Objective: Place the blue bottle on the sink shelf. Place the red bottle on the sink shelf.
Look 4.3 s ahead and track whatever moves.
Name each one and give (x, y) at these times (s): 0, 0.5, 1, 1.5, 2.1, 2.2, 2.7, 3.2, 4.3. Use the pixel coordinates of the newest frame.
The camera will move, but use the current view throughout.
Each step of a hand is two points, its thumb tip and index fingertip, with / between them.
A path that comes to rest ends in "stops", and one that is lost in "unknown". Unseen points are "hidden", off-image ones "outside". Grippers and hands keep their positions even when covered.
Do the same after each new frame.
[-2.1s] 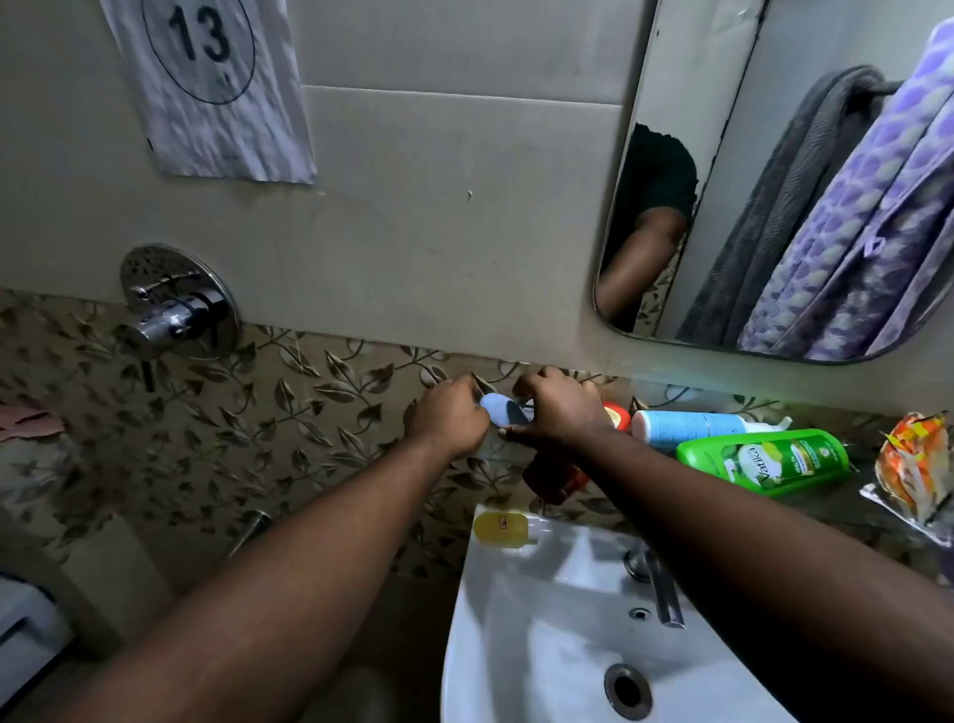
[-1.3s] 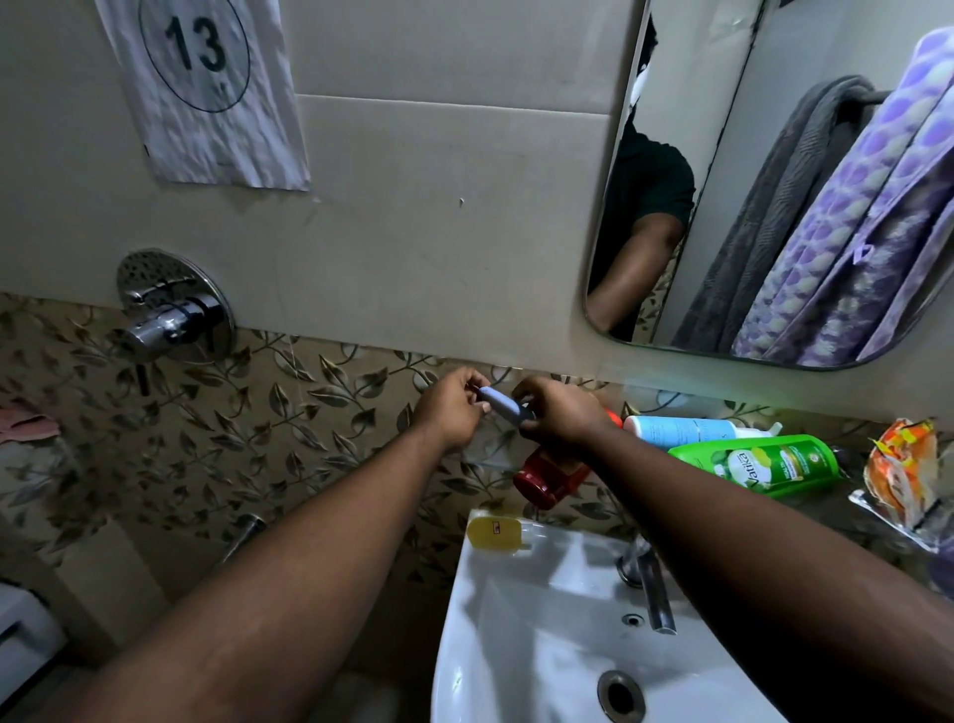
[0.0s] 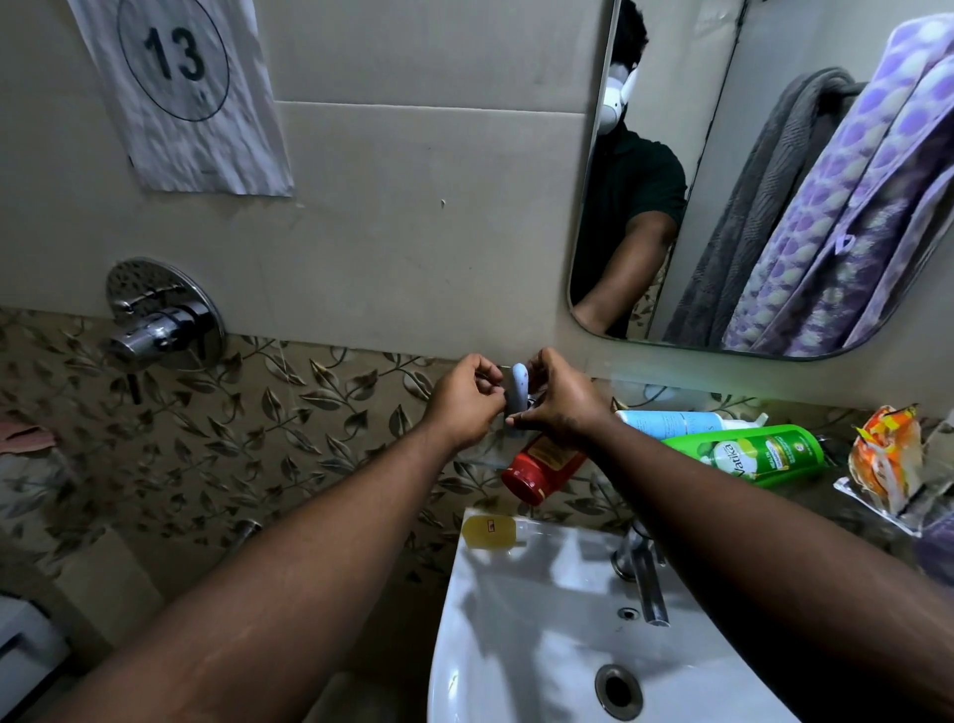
small lavender-blue squeeze bottle: (517, 389) (523, 394) (529, 407) stops
red shampoo bottle: (549, 461) (549, 461) (549, 461) (561, 451) (581, 391) (585, 390) (585, 396) (587, 389) (588, 381)
left hand: (498, 396)/(499, 383) (511, 407)/(516, 384) (497, 396)/(494, 385) (539, 497)/(561, 445) (581, 349)/(598, 316) (582, 342)/(603, 312) (631, 352)/(606, 309) (608, 345)/(620, 311) (466, 546)/(465, 531)
right hand: (509, 424)/(529, 381) (517, 417)/(540, 394) (547, 410)/(553, 366) (570, 451)/(562, 431) (590, 403)/(588, 342) (592, 396)/(594, 338) (578, 388)/(603, 352) (593, 398)/(593, 348) (532, 558)/(528, 537)

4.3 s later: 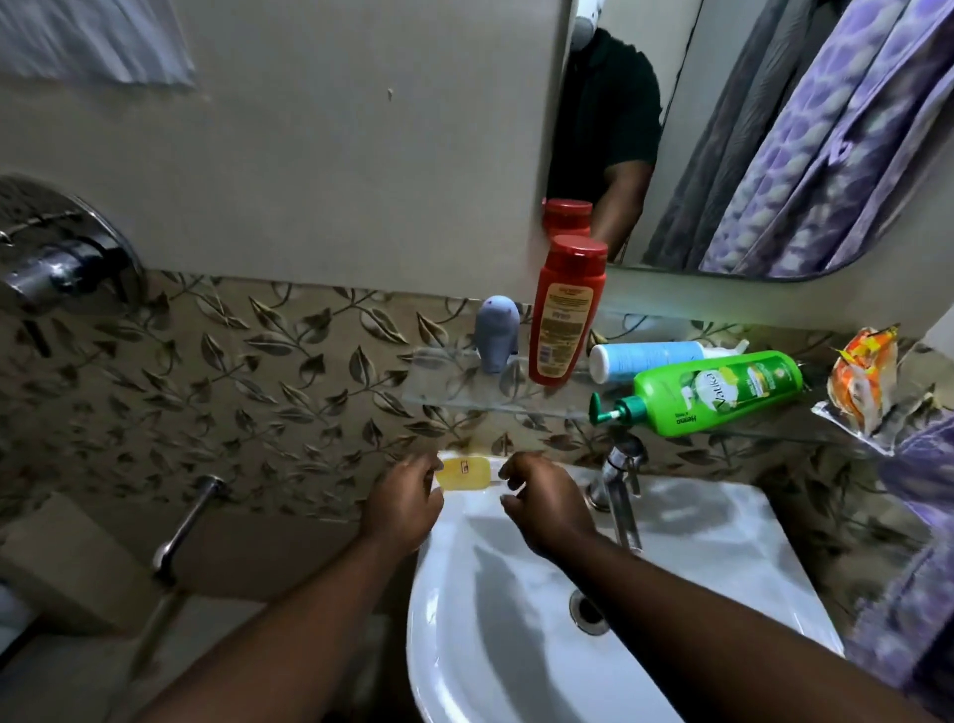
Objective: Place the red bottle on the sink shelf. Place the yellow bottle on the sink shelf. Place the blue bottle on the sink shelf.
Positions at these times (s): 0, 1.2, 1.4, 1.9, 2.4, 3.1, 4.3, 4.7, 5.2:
small yellow squeeze bottle: (467, 473) (458, 485) (434, 434) (452, 330) (441, 330) stops
light blue bottle with white pump: (656, 361) (656, 361) (656, 361) (656, 361) (656, 361) (656, 361) (697, 355) (710, 316) (673, 305)
left hand: (438, 490)/(437, 475) (456, 493)/(456, 471) (425, 442)/(423, 408) (439, 336)/(440, 314) (428, 330)/(428, 314) (551, 373)/(554, 347) (645, 365)/(644, 346) (662, 352)/(656, 319) (665, 354)/(644, 320)
right hand: (508, 498)/(502, 477) (456, 498)/(458, 479) (431, 454)/(430, 422) (457, 339)/(477, 322) (474, 350)/(463, 341) (572, 385)/(580, 379) (703, 403)/(716, 383) (706, 387)/(726, 374) (657, 336)/(675, 309)

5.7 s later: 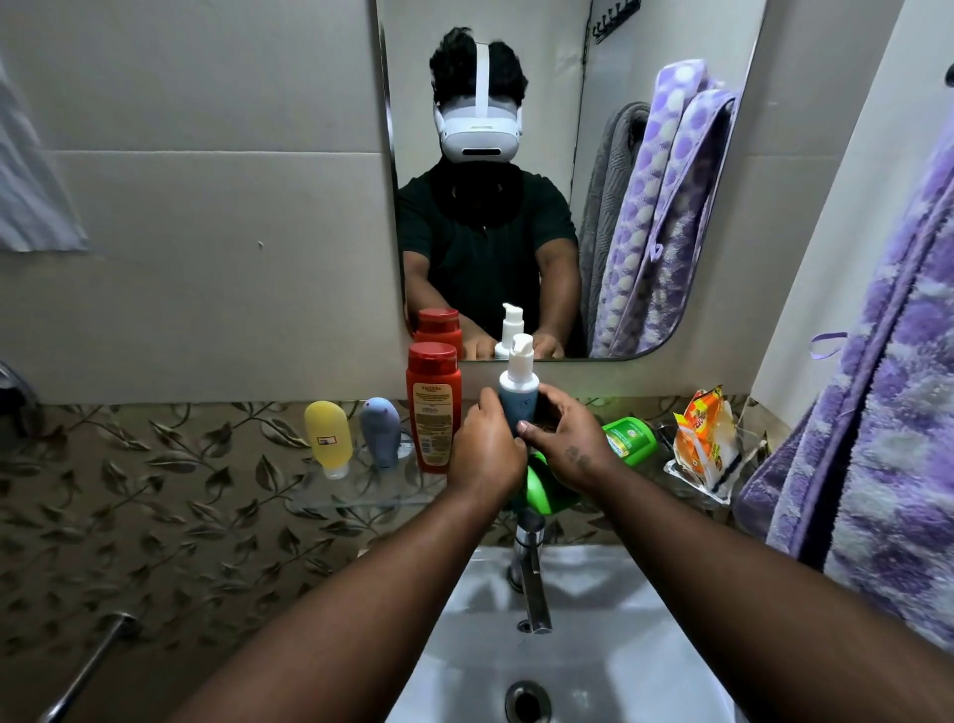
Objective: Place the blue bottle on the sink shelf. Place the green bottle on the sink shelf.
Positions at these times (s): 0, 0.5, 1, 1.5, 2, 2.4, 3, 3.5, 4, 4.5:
light blue bottle with white pump: (517, 400) (511, 404) (509, 420) stops
green pump bottle: (581, 465) (581, 465) (581, 465) (577, 468) (592, 451) (608, 399) (595, 398) (592, 394) (599, 398) (602, 397)
left hand: (519, 428)/(502, 404) (512, 435)/(494, 412) (532, 529)/(504, 525) (525, 499)/(516, 501) (580, 498)/(560, 461) (580, 442)/(563, 392) (605, 467)/(566, 410) (604, 470)/(568, 416) (617, 476)/(569, 408) (592, 457)/(584, 419)
right hand: (519, 430)/(521, 390) (512, 436)/(515, 399) (542, 448)/(528, 403) (589, 488)/(562, 450) (577, 474)/(578, 422) (610, 400)/(619, 359) (599, 445)/(592, 400) (599, 440)/(589, 398) (606, 455)/(603, 394) (602, 450)/(614, 399)

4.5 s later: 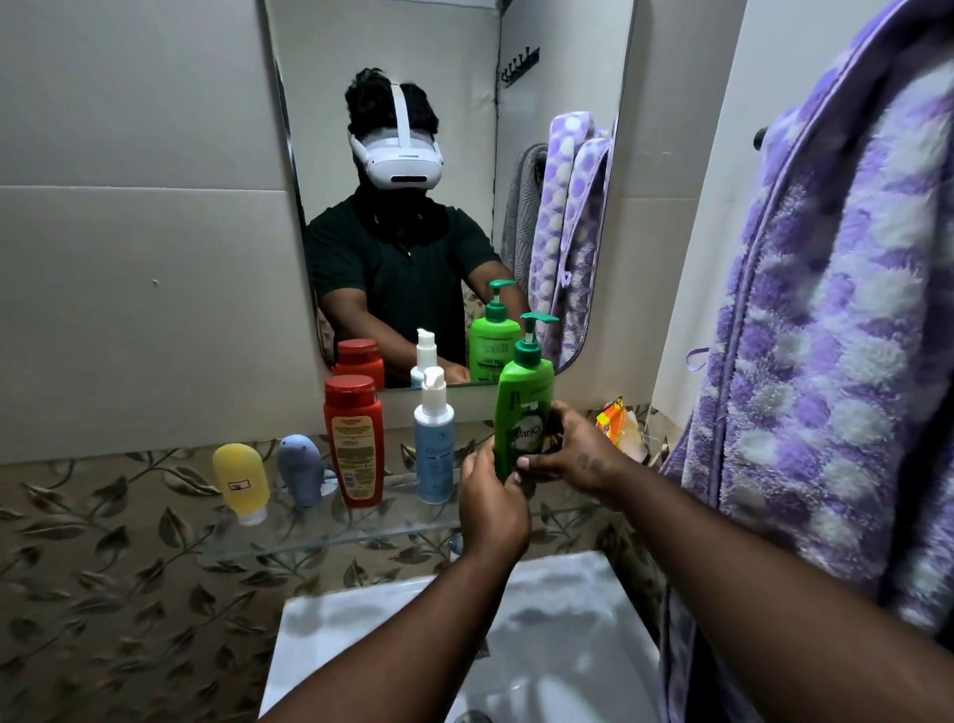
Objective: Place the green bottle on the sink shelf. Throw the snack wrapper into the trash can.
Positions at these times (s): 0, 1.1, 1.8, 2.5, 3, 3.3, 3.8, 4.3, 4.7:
orange and white snack wrapper: (619, 428) (619, 428) (615, 447) (618, 457) (572, 522) (394, 658) outside outside outside
left hand: (514, 476)/(505, 439) (524, 510)/(499, 464) (602, 484)/(577, 462) (606, 479)/(603, 487) (554, 561)/(559, 551) (385, 705)/(392, 691) outside outside outside
right hand: (523, 467)/(532, 418) (521, 452)/(550, 419) (655, 467)/(656, 442) (633, 502)/(650, 481) (589, 579)/(592, 540) (435, 716)/(449, 658) outside outside outside

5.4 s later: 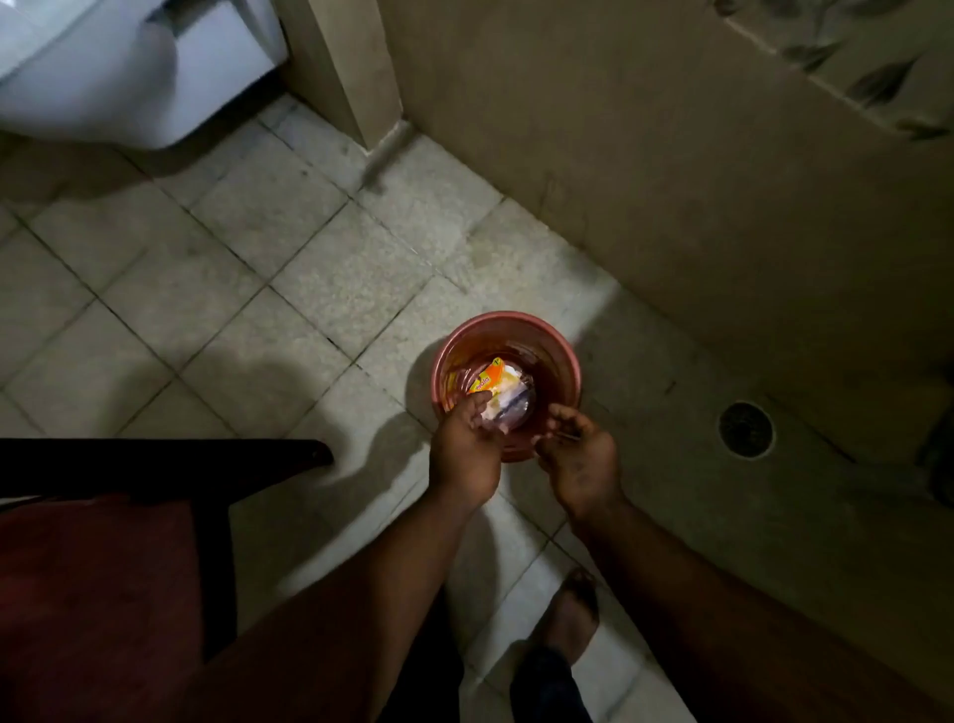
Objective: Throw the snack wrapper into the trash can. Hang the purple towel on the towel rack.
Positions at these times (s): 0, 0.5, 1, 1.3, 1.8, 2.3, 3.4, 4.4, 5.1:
left hand: (501, 430)/(493, 398) (648, 239)/(666, 98) unknown
right hand: (542, 455)/(546, 419) (704, 274)/(741, 198) unknown

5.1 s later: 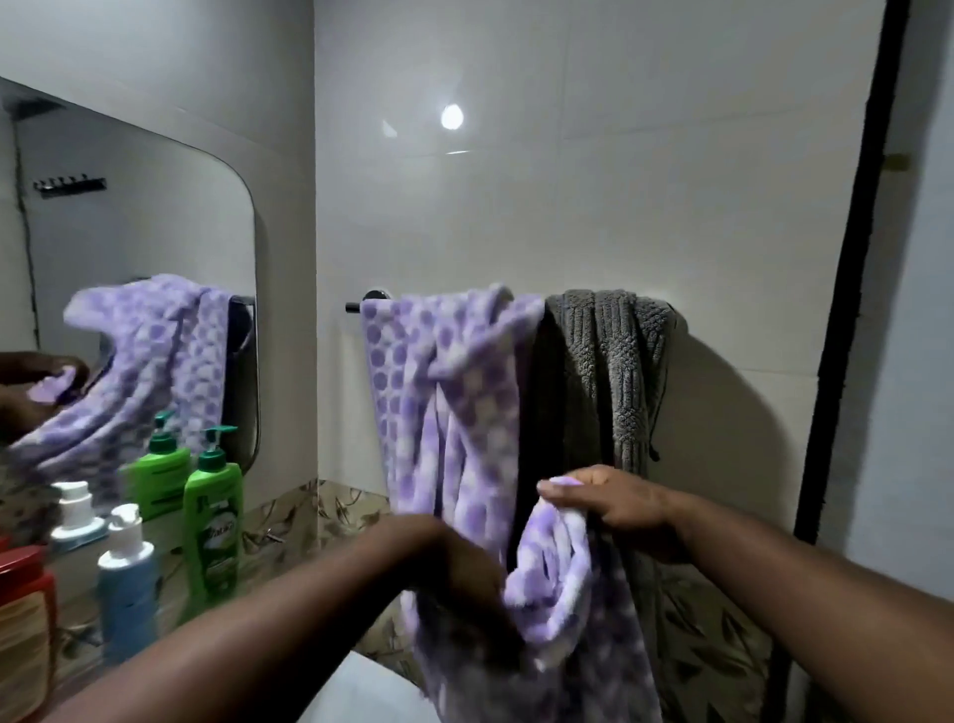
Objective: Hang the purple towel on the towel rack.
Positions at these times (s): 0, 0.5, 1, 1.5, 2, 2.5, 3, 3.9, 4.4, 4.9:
purple polka-dot towel: (492, 514) (541, 597) (565, 605) (614, 587) (615, 559) (627, 598) (646, 554) (599, 542) (629, 530) (620, 519)
left hand: (514, 642)/(482, 640) (531, 461)/(574, 454) (566, 432)/(573, 414) (588, 441)/(572, 446) (484, 408)/(461, 422) (553, 363)/(539, 373) (661, 354)/(631, 372) (651, 365)/(617, 382) (635, 313)/(642, 333) (617, 305)/(596, 306)
right hand: (534, 493)/(546, 522) (550, 440)/(521, 449) (606, 436)/(595, 450) (673, 378)/(680, 398) (802, 332)/(794, 357) (774, 443)/(781, 432) (672, 357)/(680, 375) (641, 339)/(643, 352) (650, 345)/(652, 360) (677, 353)/(661, 367)

